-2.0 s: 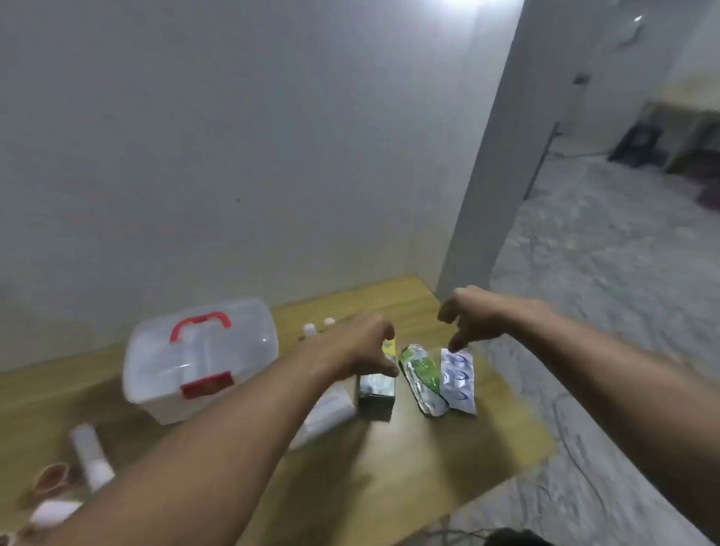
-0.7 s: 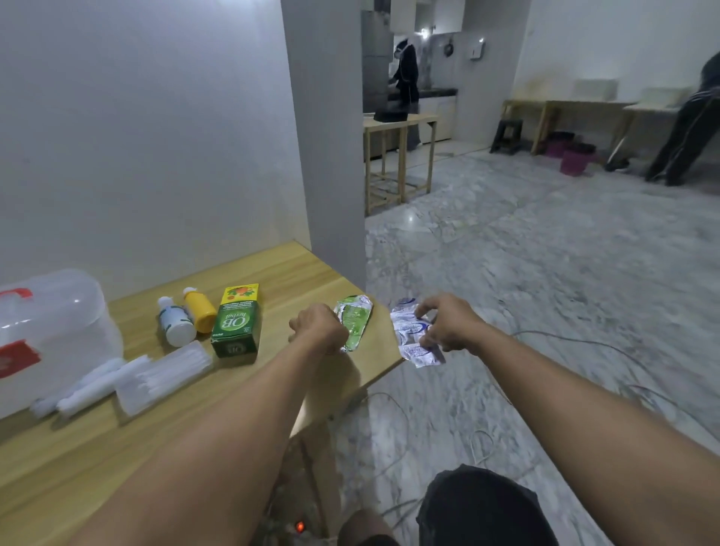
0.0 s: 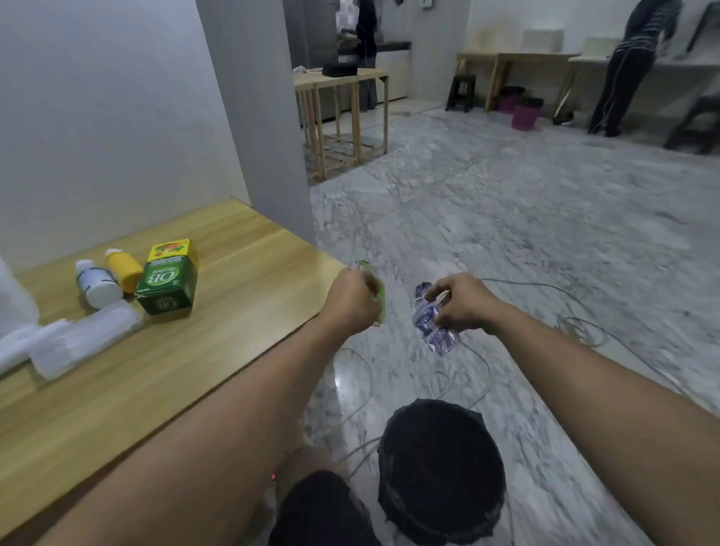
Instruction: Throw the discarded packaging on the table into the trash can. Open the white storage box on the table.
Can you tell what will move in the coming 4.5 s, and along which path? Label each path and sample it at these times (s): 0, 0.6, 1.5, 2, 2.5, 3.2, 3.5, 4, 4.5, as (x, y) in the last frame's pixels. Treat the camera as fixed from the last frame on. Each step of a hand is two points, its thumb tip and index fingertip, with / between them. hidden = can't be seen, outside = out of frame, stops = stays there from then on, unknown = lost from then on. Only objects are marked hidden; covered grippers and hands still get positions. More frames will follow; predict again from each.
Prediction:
green foil wrapper: (377, 295) (418, 412) (424, 463) hidden hidden hidden hidden hidden hidden
white and purple wrapper: (432, 320) (457, 418) (408, 447) hidden hidden hidden hidden hidden hidden
white storage box with red handle: (13, 306) (13, 306) (13, 306) (13, 306) (13, 306) (13, 306) outside stops
left hand: (365, 297)/(377, 290) (425, 421)/(423, 415) (411, 361)/(395, 344) (337, 266)/(324, 258) (16, 292)/(7, 266) outside outside outside outside
right hand: (440, 323)/(428, 304) (466, 420)/(455, 408) (428, 365)/(427, 350) (367, 257)/(362, 239) (109, 269)/(103, 248) outside outside outside outside

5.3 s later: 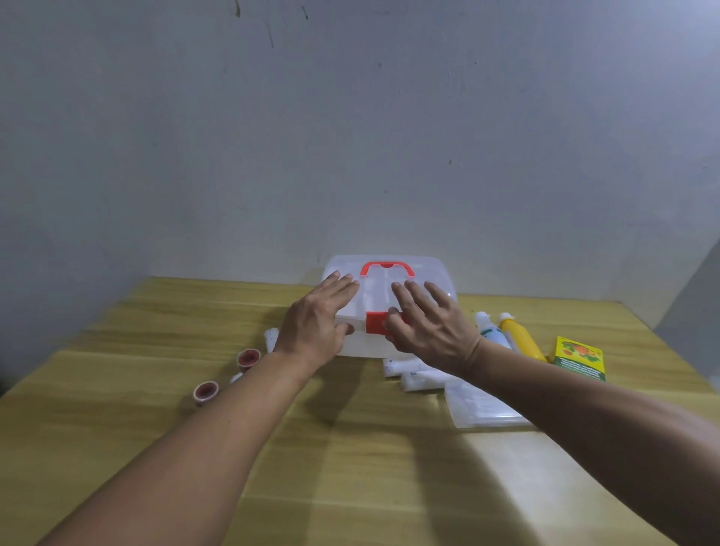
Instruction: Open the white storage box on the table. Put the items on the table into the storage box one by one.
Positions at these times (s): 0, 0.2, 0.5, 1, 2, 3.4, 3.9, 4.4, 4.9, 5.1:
white storage box with red handle: (385, 304) (390, 306) (388, 306) (391, 303) (391, 301) (390, 302) (401, 307) (409, 307) (406, 308) (403, 311)
left hand: (346, 327)/(353, 280) (338, 316)/(352, 279) (348, 272)/(343, 253) (349, 275)/(347, 261) (352, 276)/(347, 261) (347, 269)/(348, 260) (328, 248)/(345, 266) (378, 288)/(347, 265) (362, 284)/(343, 269) (361, 296)/(338, 280)
right hand: (391, 315)/(401, 305) (390, 324)/(392, 305) (393, 335)/(374, 296) (383, 314)/(378, 298) (381, 311)/(379, 301) (376, 316)/(380, 297) (413, 229)/(415, 226) (419, 176)/(438, 177) (471, 240)/(474, 224) (503, 301)/(503, 295)

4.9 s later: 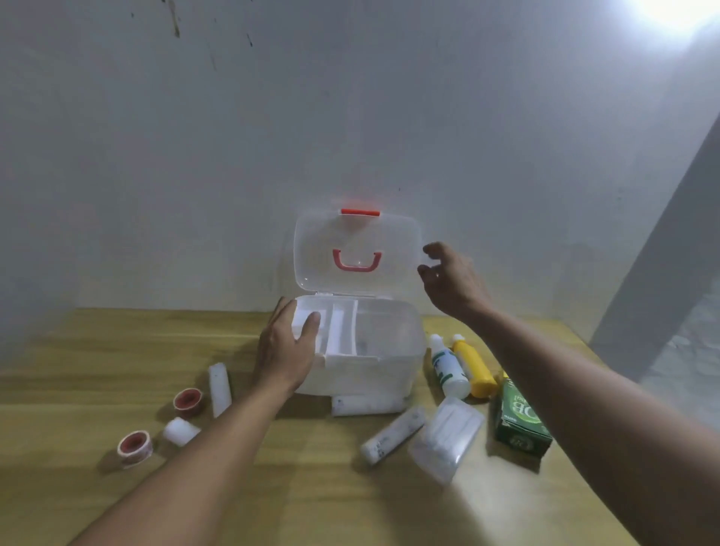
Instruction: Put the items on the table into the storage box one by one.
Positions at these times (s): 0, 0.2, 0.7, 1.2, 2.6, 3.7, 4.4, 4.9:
green and yellow medicine carton: (521, 420) (521, 420) (521, 420) (539, 418) (380, 333) (373, 344) stops
clear plastic case: (447, 439) (447, 439) (447, 439) (447, 439) (447, 439) (447, 439) (441, 439) (448, 349)
left hand: (313, 313)/(294, 298) (312, 326)/(288, 309) (332, 310)/(316, 294) (353, 319)/(331, 293) (336, 322)/(331, 290) stops
right hand: (421, 266)/(424, 249) (454, 325)/(454, 318) (469, 353)/(472, 350) (510, 379)/(534, 377) (379, 301)/(397, 310) (403, 311)/(389, 305) (488, 432)/(436, 404) (483, 351)/(450, 323)

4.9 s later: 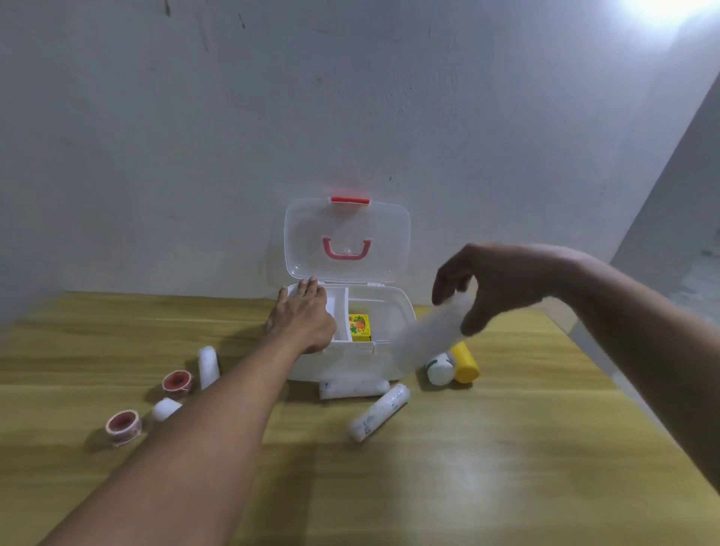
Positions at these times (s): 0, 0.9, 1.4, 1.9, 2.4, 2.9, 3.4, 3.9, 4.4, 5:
clear plastic case: (432, 332) (363, 317) (356, 321) (356, 321) (356, 321) (356, 321) (356, 321) (356, 321) (356, 321) hidden
yellow bottle with white cap: (464, 362) (464, 362) (464, 362) (464, 362) (461, 322) (388, 311) (387, 323) stops
white bottle with green label: (439, 367) (439, 367) (439, 367) (439, 367) (439, 367) (439, 367) (439, 367) (439, 353) (389, 286) (368, 320)
right hand: (466, 333)/(435, 307) (366, 332)/(377, 312) (376, 320)/(381, 310) (455, 329)/(457, 333) (447, 312)/(463, 307) (379, 316)/(387, 277) (388, 294)/(394, 278) (427, 350)/(441, 347) (381, 291)/(404, 248) (360, 326)/(360, 298)

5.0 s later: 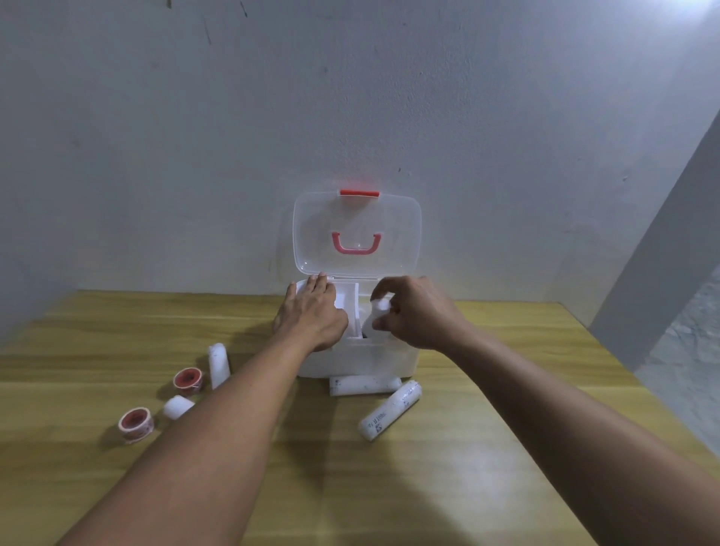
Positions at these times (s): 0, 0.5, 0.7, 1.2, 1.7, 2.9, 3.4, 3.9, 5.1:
long wrapped bandage roll: (390, 409) (390, 409) (390, 410) (421, 339) (416, 321) hidden hidden hidden (414, 328)
long wrapped bandage roll: (364, 385) (364, 385) (364, 385) (364, 385) (364, 385) (357, 400) (412, 341) (413, 316) (395, 325)
right hand: (370, 322)/(370, 293) (395, 325)/(391, 316) (414, 396)/(395, 383) (451, 343)/(433, 329) (414, 319)/(404, 296) (382, 410)/(375, 395) (434, 347)/(420, 329) (424, 299)/(421, 299) (421, 297)/(408, 290)

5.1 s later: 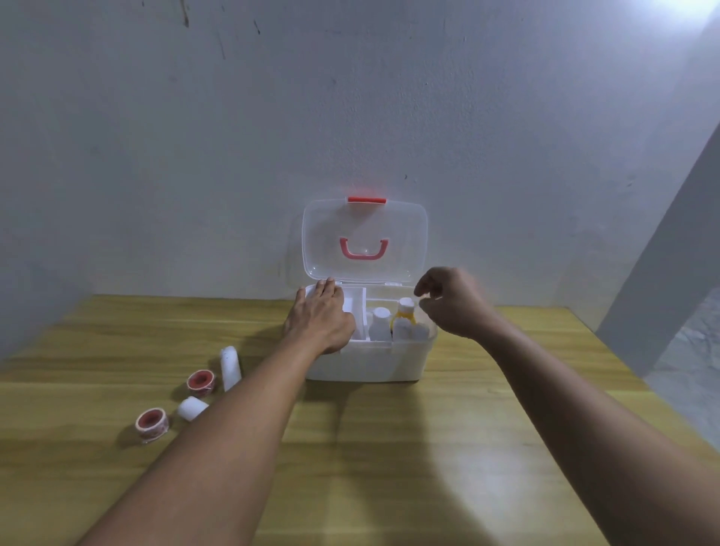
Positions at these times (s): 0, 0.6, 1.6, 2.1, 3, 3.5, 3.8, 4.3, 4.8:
long white gauze roll: (231, 368) (231, 368) (242, 392) (315, 280) (344, 278) (355, 312) stops
short white gauze roll: (192, 409) hidden (238, 405) (311, 295) (332, 305) (334, 297) (325, 303) stops
red and white tape roll: (201, 382) (201, 382) hidden hidden hidden hidden hidden (187, 387) (292, 298)
left hand: (342, 309)/(337, 281) (297, 293)/(302, 300) (221, 396)/(236, 394) (301, 289)/(309, 274) (357, 285)/(337, 279) (336, 292)/(332, 281) (264, 305)/(259, 295) (200, 397)/(193, 387) (297, 309)/(296, 294)
right hand: (428, 301)/(415, 295) (415, 289)/(404, 303) (414, 288)/(405, 300) (415, 288)/(403, 301) (411, 289)/(401, 308) (412, 290)/(403, 315) stops

